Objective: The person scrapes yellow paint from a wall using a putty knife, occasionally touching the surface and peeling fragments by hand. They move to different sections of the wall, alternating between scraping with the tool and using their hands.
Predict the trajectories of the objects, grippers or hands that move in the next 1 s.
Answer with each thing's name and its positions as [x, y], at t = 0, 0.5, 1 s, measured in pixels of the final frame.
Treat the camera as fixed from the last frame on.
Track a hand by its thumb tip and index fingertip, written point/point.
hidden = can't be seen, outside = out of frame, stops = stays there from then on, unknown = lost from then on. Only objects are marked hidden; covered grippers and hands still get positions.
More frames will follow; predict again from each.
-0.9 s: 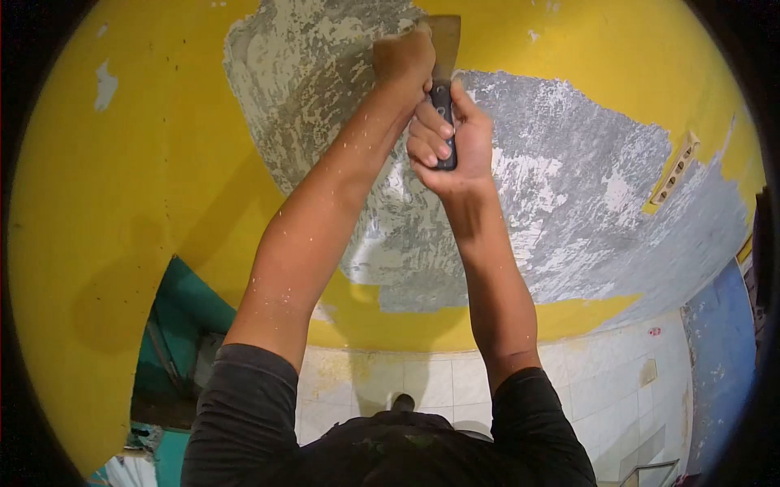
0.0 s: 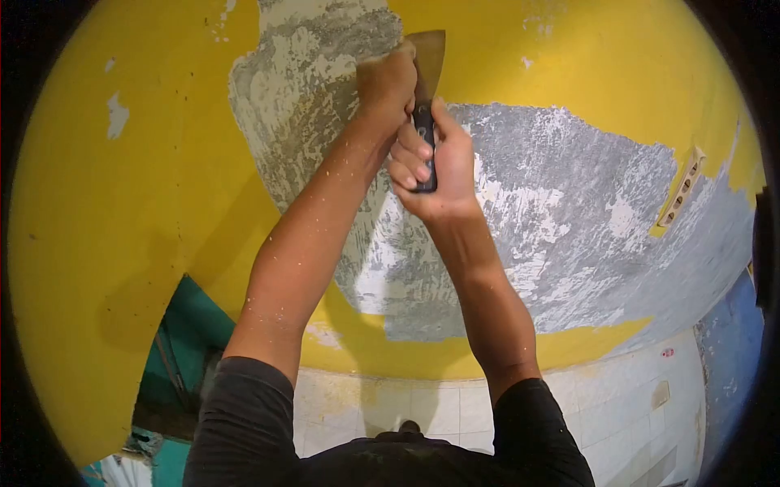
putty knife with black handle: [423, 107] [423, 81] [426, 121]
left hand: [407, 49]/[415, 79] [402, 37]/[407, 64] [408, 53]/[415, 82]
right hand: [440, 99]/[415, 106] [437, 83]/[413, 89] [441, 111]/[417, 116]

